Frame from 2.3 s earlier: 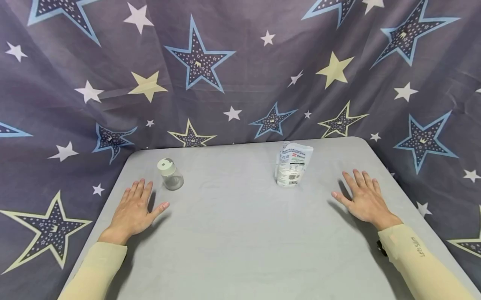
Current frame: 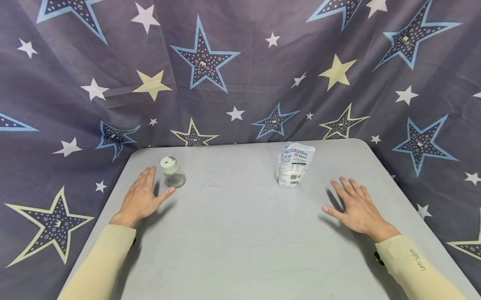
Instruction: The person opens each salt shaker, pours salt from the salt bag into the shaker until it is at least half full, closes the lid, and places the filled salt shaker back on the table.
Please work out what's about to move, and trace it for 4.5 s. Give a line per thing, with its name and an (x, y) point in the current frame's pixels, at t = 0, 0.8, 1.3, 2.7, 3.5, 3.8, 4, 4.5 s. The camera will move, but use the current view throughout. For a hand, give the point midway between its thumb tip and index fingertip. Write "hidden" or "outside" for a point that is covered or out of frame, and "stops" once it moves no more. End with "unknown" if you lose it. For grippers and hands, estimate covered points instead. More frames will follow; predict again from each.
clear glass salt shaker: (174, 176) (174, 176) (175, 176) (174, 178) (177, 178) (179, 180) (181, 181) (186, 183)
pale green shaker lid: (169, 163) (169, 163) (169, 164) (169, 165) (172, 167) (174, 168) (176, 169) (181, 171)
left hand: (158, 176) (160, 170) (163, 170) (171, 173) (173, 174) (175, 176) (178, 177) (182, 179)
right hand: (321, 193) (315, 199) (313, 201) unknown

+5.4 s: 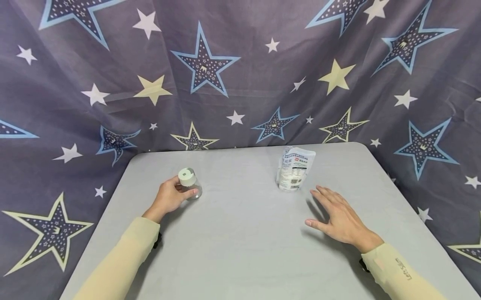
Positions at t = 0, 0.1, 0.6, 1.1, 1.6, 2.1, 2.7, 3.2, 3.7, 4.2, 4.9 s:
clear glass salt shaker: (192, 187) (192, 187) (195, 190) (200, 193) (204, 195) (209, 197) (215, 199) (219, 202) (223, 205) (228, 207) (235, 210)
pale green shaker lid: (187, 176) (187, 176) (190, 178) (197, 181) (201, 182) (205, 184) (212, 187) (216, 189) (220, 192) (226, 194) (232, 197)
left hand: (187, 184) (188, 185) (191, 186) (198, 190) (202, 191) (206, 192) (212, 195) (216, 197) (220, 200) (225, 202) (232, 205)

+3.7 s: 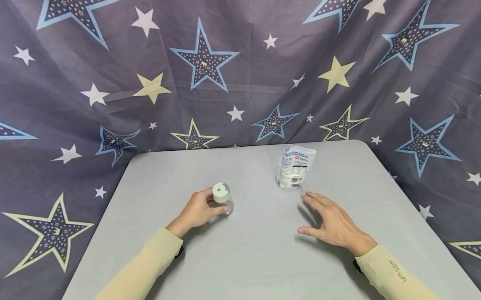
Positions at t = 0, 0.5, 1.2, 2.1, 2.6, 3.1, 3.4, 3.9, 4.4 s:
clear glass salt shaker: (224, 204) (229, 206) (235, 209) (242, 213) (246, 214) (251, 217) stops
pale green shaker lid: (221, 192) (226, 194) (233, 197) (240, 200) (244, 202) (250, 205) stops
left hand: (221, 200) (225, 202) (232, 204) (239, 207) (243, 210) (248, 214) stops
right hand: (294, 212) (290, 214) (283, 214) (274, 213) (271, 210) (265, 208) (261, 207) (250, 206) (246, 206)

